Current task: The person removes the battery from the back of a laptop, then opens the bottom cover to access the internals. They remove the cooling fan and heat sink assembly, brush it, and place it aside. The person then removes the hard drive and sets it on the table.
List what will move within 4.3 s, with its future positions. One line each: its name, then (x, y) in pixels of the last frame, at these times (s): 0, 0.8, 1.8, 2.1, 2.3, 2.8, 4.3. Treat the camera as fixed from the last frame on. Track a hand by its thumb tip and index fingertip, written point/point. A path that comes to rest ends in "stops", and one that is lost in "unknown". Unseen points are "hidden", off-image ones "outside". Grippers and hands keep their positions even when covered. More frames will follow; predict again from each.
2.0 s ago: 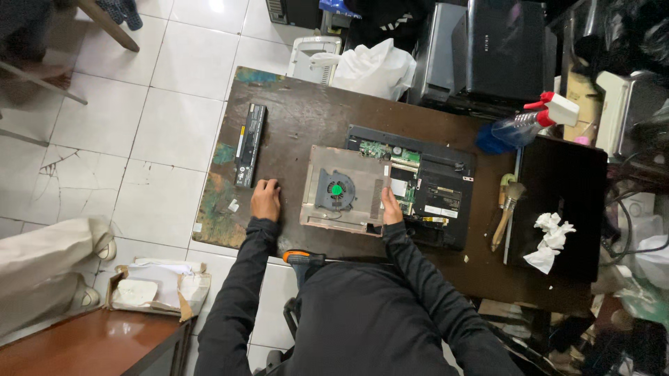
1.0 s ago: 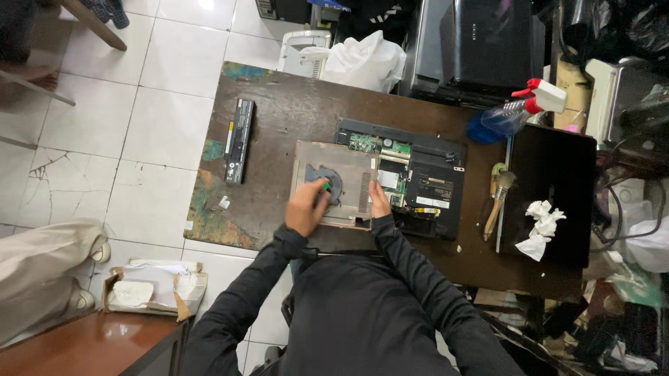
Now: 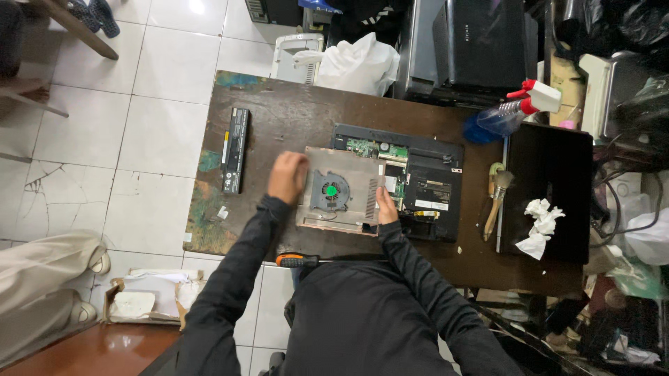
laptop bottom cover with cooling fan: (339, 191) (338, 194) (331, 196) (323, 199) (321, 201) (309, 207) (291, 134)
left hand: (307, 168)/(309, 164) (296, 154)/(297, 143) (308, 184)/(311, 181) (337, 216)/(339, 212) (337, 218)/(339, 215) (274, 214)/(278, 208) (271, 131)/(252, 113)
right hand: (383, 189)/(384, 185) (383, 193)/(383, 186) (374, 192)/(375, 186) (363, 192)/(364, 185) (359, 193)/(359, 184) (348, 186)/(347, 178) (415, 216)/(396, 213)

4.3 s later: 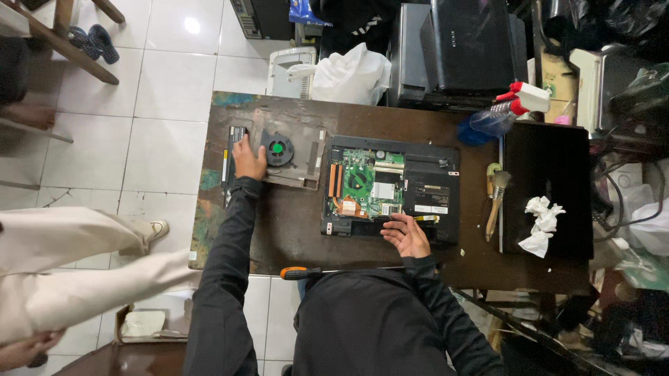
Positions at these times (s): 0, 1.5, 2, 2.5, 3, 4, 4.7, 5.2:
left hand: (266, 148)/(247, 132) (322, 179)/(321, 174) (307, 164)/(304, 160) (300, 164)/(299, 156) (343, 194)/(329, 167) (355, 201)/(354, 176) stops
right hand: (413, 223)/(394, 220) (415, 224)/(395, 222) (415, 225)/(397, 223) (423, 223)/(409, 220) (431, 207)/(457, 189) (399, 209)/(414, 176) (401, 208)/(422, 178) (426, 222)/(461, 207)

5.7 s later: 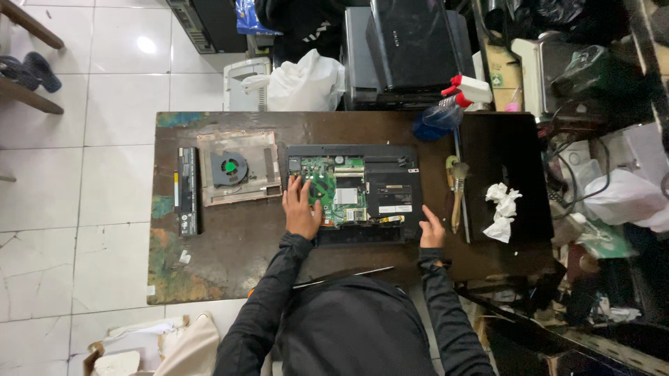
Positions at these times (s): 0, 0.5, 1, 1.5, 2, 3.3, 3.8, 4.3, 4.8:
left hand: (322, 208)/(313, 184) (322, 208)/(312, 184) (322, 207)/(313, 183) (301, 210)/(292, 190) (291, 222)/(287, 210) (294, 214)/(289, 209) (298, 214)/(287, 206) (300, 202)/(287, 186) (316, 208)/(286, 187)
right hand: (421, 225)/(426, 206) (427, 232)/(425, 208) (426, 233)/(427, 209) (426, 226)/(426, 210) (425, 223)/(427, 210) (421, 220)/(428, 208) (420, 213)/(428, 203) (398, 180)/(406, 163) (380, 167)/(388, 144)

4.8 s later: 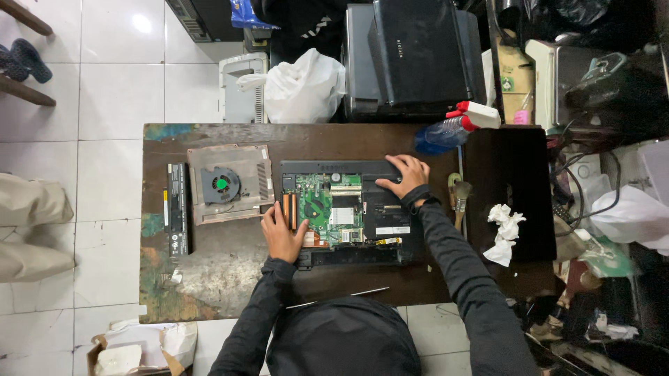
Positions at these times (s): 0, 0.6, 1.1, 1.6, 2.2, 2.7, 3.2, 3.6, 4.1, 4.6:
black laptop with exposed motherboard: (350, 212) (350, 212) (350, 212) (350, 212) (350, 212) (349, 211) (347, 202) (351, 196) (336, 192) (332, 193)
left hand: (310, 225)/(278, 203) (309, 226)/(278, 203) (309, 225)/(278, 203) (309, 225)/(277, 202) (300, 265)/(270, 252) (318, 257)/(315, 265) (326, 238)/(305, 239) (327, 221)/(297, 213) (303, 193)/(300, 175) (296, 190)/(291, 164)
right hand: (378, 183)/(387, 158) (410, 192)/(413, 178) (410, 190)/(413, 182) (399, 187)/(419, 178) (395, 186)/(411, 168) (348, 174)/(359, 160) (372, 169)/(384, 158) (385, 164)/(399, 159) (378, 187)/(397, 178) (366, 219)/(387, 191)

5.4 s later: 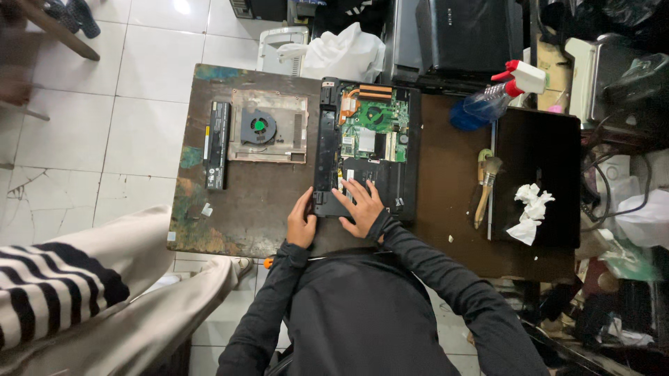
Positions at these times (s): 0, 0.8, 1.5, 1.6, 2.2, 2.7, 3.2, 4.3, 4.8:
screwdriver with orange and black handle: (311, 258) (311, 258) (311, 258) (311, 258) hidden hidden (298, 270) (336, 232) (337, 230)
left hand: (312, 221)/(315, 193) (321, 226)/(315, 193) (321, 226)/(316, 193) (321, 226)/(316, 193) (281, 262)/(286, 262) (286, 257)/(285, 258) (266, 270)/(265, 263) (316, 248)/(310, 227) (318, 249)/(313, 226)
right hand: (342, 225)/(333, 196) (359, 246)/(351, 225) (370, 251)/(370, 227) (373, 248)/(375, 227) (368, 250)/(368, 241) (367, 248)/(367, 238) (362, 271)/(365, 258) (398, 229)/(400, 216) (402, 223)/(367, 197)

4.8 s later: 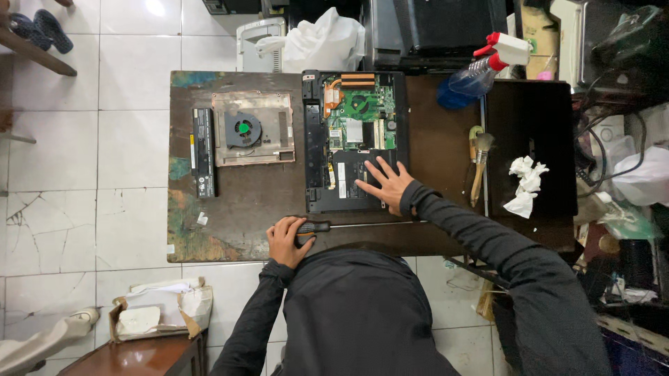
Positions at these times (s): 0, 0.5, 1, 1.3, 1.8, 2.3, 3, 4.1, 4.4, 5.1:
left hand: (316, 245)/(307, 224) (316, 245)/(308, 224) (318, 246)/(309, 224) (318, 245)/(309, 224) (311, 241)/(297, 217) (379, 184)/(381, 157) (385, 177)/(393, 158) (376, 169)/(387, 147) (378, 168)/(386, 152) (388, 212)/(410, 188)
right hand: (397, 210)/(359, 188) (383, 208)/(360, 197) (390, 210)/(356, 197) (371, 210)/(355, 201) (402, 193)/(403, 185) (426, 202)/(415, 206) (397, 209)/(387, 191) (384, 206)/(370, 193) (391, 181)/(382, 157) (409, 208)/(411, 190)

